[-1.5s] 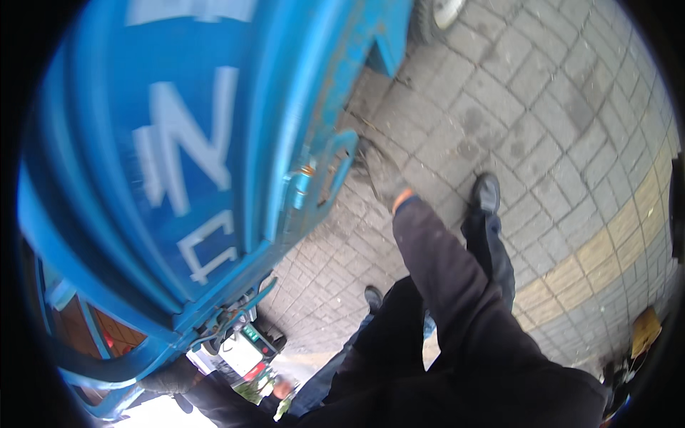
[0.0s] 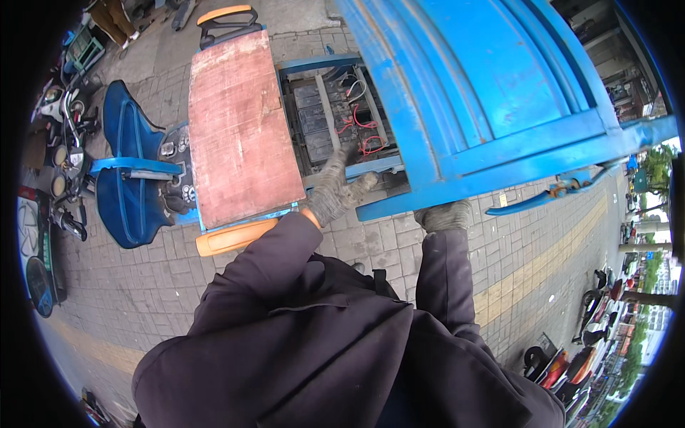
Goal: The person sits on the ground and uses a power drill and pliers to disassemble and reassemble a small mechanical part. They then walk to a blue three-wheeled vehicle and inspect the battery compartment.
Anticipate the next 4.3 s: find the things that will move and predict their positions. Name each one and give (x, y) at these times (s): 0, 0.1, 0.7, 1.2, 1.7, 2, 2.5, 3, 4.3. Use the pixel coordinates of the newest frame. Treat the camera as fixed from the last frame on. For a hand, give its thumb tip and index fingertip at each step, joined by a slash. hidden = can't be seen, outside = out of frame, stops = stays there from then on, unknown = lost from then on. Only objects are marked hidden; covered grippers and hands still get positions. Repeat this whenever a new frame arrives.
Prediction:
blue tricycle cargo bed: (492, 96) (509, 99) (566, 108) (565, 100) (548, 116) (546, 123) (548, 130) (528, 126) (528, 126)
left hand: (385, 183)/(365, 147) (386, 190)/(391, 182) (531, 161)/(538, 167) (480, 216)/(482, 202) (336, 220)/(336, 211) (321, 224)/(323, 217) (325, 208)/(326, 202) (322, 130)/(321, 125) (318, 120)/(317, 118)
right hand: (449, 189)/(441, 178) (428, 201)/(439, 198) (567, 191)/(556, 177) (620, 159)/(624, 156) (616, 204)/(618, 202) (611, 215)/(612, 214) (601, 218)/(602, 218) (368, 163)/(372, 157) (368, 164)/(374, 156)

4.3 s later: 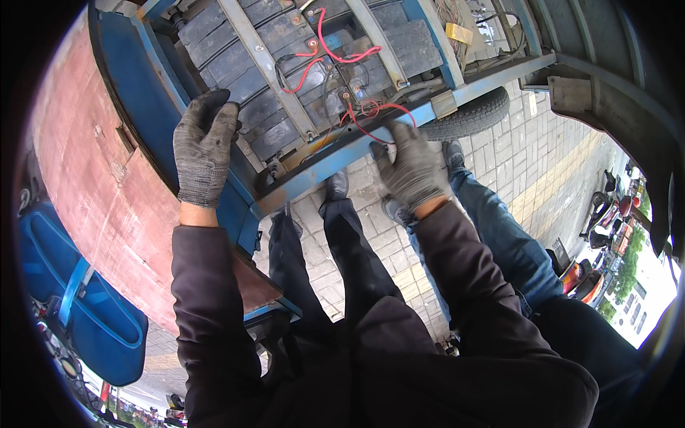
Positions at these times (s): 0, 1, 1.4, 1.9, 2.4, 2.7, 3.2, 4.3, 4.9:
looped thin red wire: (382, 120) (373, 113) (367, 115) (369, 111) stops
left hand: (231, 106)/(229, 95) (232, 109)/(229, 97) (229, 110)/(228, 99) (230, 112)/(227, 101) (218, 151)/(203, 131) (212, 153)/(200, 136) (215, 153)/(201, 139) (217, 152)/(201, 137) (218, 156)/(203, 142)
right hand: (376, 145)/(384, 122) (382, 100)/(378, 91) (377, 111)/(375, 104) (365, 127)/(362, 118) (345, 75)/(347, 56) (345, 66)/(355, 62) (359, 60)/(358, 54) (279, 92)/(290, 83) (292, 49)/(304, 30)

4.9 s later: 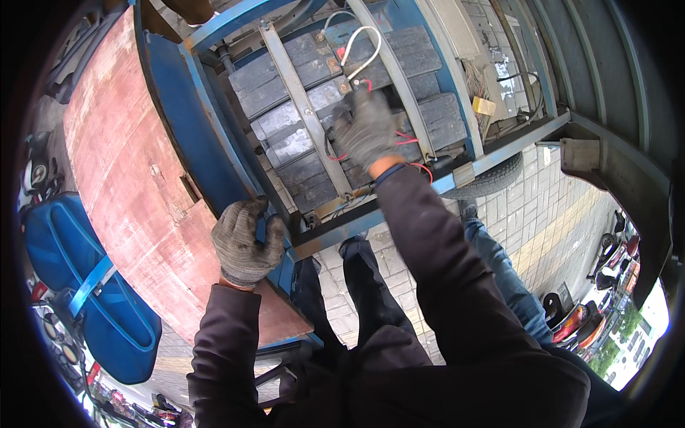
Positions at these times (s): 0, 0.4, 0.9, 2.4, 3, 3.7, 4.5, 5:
white battery cable: (364, 48) (366, 70) (372, 66) stops
long thin red wire: hidden hidden (358, 44) (358, 44) (359, 46) (355, 36) (356, 41) (433, 112)
left hand: (277, 218)/(264, 204) (275, 218)/(264, 204) (275, 220)/(266, 204) (278, 227)/(270, 211) (277, 230)/(269, 214) (279, 229)/(268, 210) (275, 228)/(267, 207) (343, 182)/(326, 166)
right hand: (339, 117)/(351, 99) (364, 60)/(376, 51) (359, 36)/(364, 27) (384, 94)/(401, 70) (374, 23)/(374, 19) (369, 21)/(375, 16) (373, 3)/(379, 2) (530, 120)/(521, 138)

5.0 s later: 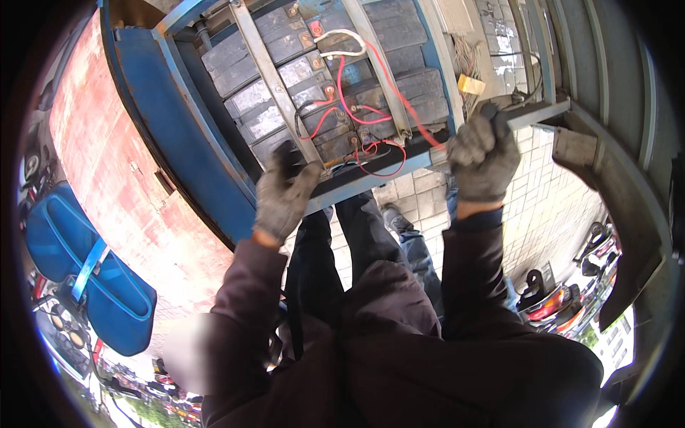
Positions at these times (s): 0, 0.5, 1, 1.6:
long thin red wire: (401, 98) (327, 188) (294, 193) (318, 187)
left hand: (307, 165)/(294, 146) (307, 133)/(306, 132) (315, 136)/(315, 135) (333, 125)/(329, 118)
right hand: (511, 118)/(499, 134) (390, 194)/(376, 196) (343, 149)/(340, 143) (361, 141)/(366, 140)

